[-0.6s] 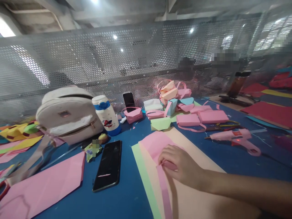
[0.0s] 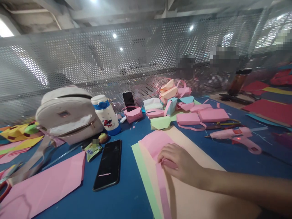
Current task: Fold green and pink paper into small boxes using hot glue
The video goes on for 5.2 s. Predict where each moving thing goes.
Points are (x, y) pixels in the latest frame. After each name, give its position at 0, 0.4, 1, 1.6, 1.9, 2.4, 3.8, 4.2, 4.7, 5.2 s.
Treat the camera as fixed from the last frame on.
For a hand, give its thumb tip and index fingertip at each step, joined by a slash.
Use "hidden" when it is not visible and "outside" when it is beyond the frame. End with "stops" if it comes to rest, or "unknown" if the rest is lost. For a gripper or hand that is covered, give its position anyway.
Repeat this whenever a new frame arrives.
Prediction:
pink paper strip: (163, 191) (163, 190) (151, 186) (158, 185) (157, 185) (158, 187) (155, 187) (161, 186) (156, 188) (158, 191)
right hand: (162, 163)/(161, 165) (162, 160)/(159, 160) (162, 159)/(160, 160) (162, 159)/(160, 160) (162, 157)/(160, 159) (159, 160)/(161, 164) (161, 159)/(158, 158) (161, 160)/(160, 163) (162, 164)/(162, 168) (160, 166)/(164, 169)

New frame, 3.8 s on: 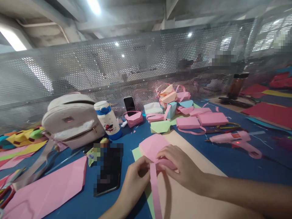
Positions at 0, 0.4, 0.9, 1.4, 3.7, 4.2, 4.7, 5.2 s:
pink paper strip: (155, 192) (161, 191) (156, 194) (158, 197) (171, 191) (172, 192) (171, 192) (166, 196)
left hand: (155, 171)/(154, 172) (154, 174)/(156, 171) (158, 171)/(158, 174) (159, 173)/(158, 177) unknown
right hand: (161, 164)/(158, 162) (161, 165)/(160, 168) (162, 168)/(162, 173) (160, 171)/(164, 174) (160, 166)/(163, 171) (160, 167)/(163, 171) stops

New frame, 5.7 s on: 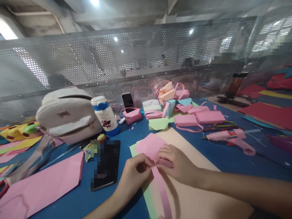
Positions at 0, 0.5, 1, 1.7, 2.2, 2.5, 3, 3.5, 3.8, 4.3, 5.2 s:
pink paper sheet: (153, 150) (153, 150) (152, 151) (154, 154) (152, 163) (161, 165) (156, 161) (160, 161) stops
pink paper strip: (163, 191) (160, 192) (162, 192) (145, 147) (145, 132) (145, 157) stops
left hand: (153, 168)/(153, 170) (150, 166)/(153, 170) (147, 171)/(151, 175) (133, 132)/(133, 135) (130, 140)/(135, 137) (149, 170)/(153, 165) (150, 170)/(146, 177) unknown
right hand: (158, 164)/(159, 167) (157, 164)/(160, 167) (156, 165)/(160, 168) (158, 171)/(158, 174) (162, 185)/(159, 185) (173, 216)/(155, 180) (179, 176)/(174, 179) (182, 164)/(186, 173) (180, 166)/(184, 172) (179, 164)/(183, 172) (190, 166)/(185, 172)

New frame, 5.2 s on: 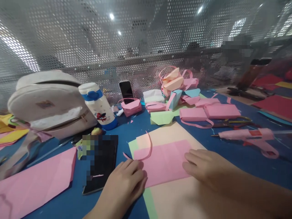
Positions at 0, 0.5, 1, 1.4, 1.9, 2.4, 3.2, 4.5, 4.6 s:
pink paper sheet: (163, 162) (164, 163) (163, 163) (162, 163) (162, 162) (162, 162) (163, 163) (160, 157) (160, 157)
left hand: (143, 171)/(142, 181) (145, 175)/(142, 182) (147, 179)/(147, 187) (146, 174)/(143, 186) (148, 180)/(155, 176) (149, 182)/(158, 180) (131, 207)/(147, 190) (139, 206)/(152, 189) (139, 206)/(151, 189)
right hand: (198, 168)/(193, 175) (192, 168)/(187, 173) (170, 173)/(174, 177) (176, 172)/(176, 179) (178, 173)/(176, 180) (176, 172)/(175, 179) (181, 172)/(179, 180) (171, 175)/(161, 175) (169, 190)/(156, 186)

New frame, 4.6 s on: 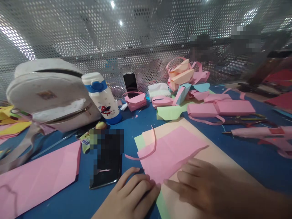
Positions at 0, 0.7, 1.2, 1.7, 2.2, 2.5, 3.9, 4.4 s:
left hand: (150, 203)/(161, 186) (151, 205)/(163, 185) (151, 200)/(164, 185) (152, 201)/(164, 186) (144, 188)/(161, 183) (159, 173)/(159, 180) (159, 188)/(167, 180) (163, 194)/(174, 178)
right hand: (182, 188)/(167, 183) (184, 183)/(168, 174) (188, 180)/(171, 174) (197, 169)/(180, 162) (190, 159)/(185, 156) (179, 160)/(185, 166) (183, 159)/(181, 163) (181, 159)/(180, 163)

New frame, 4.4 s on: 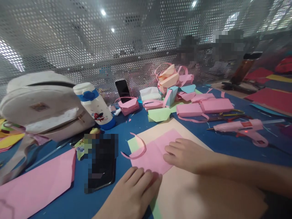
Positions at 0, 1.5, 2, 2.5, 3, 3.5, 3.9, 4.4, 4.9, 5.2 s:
pink paper sheet: (157, 154) (159, 157) (158, 158) (163, 157) (163, 157) (162, 156) (164, 155) (165, 157) (166, 160) (163, 165)
right hand: (171, 157)/(170, 161) (182, 147)/(182, 152) (181, 149)/(183, 153) (181, 151)/(188, 156) (181, 161)/(185, 165) (180, 165)/(183, 165) (183, 162)/(179, 165) (204, 162)/(195, 164) (213, 161)/(200, 163) (211, 166)/(203, 167)

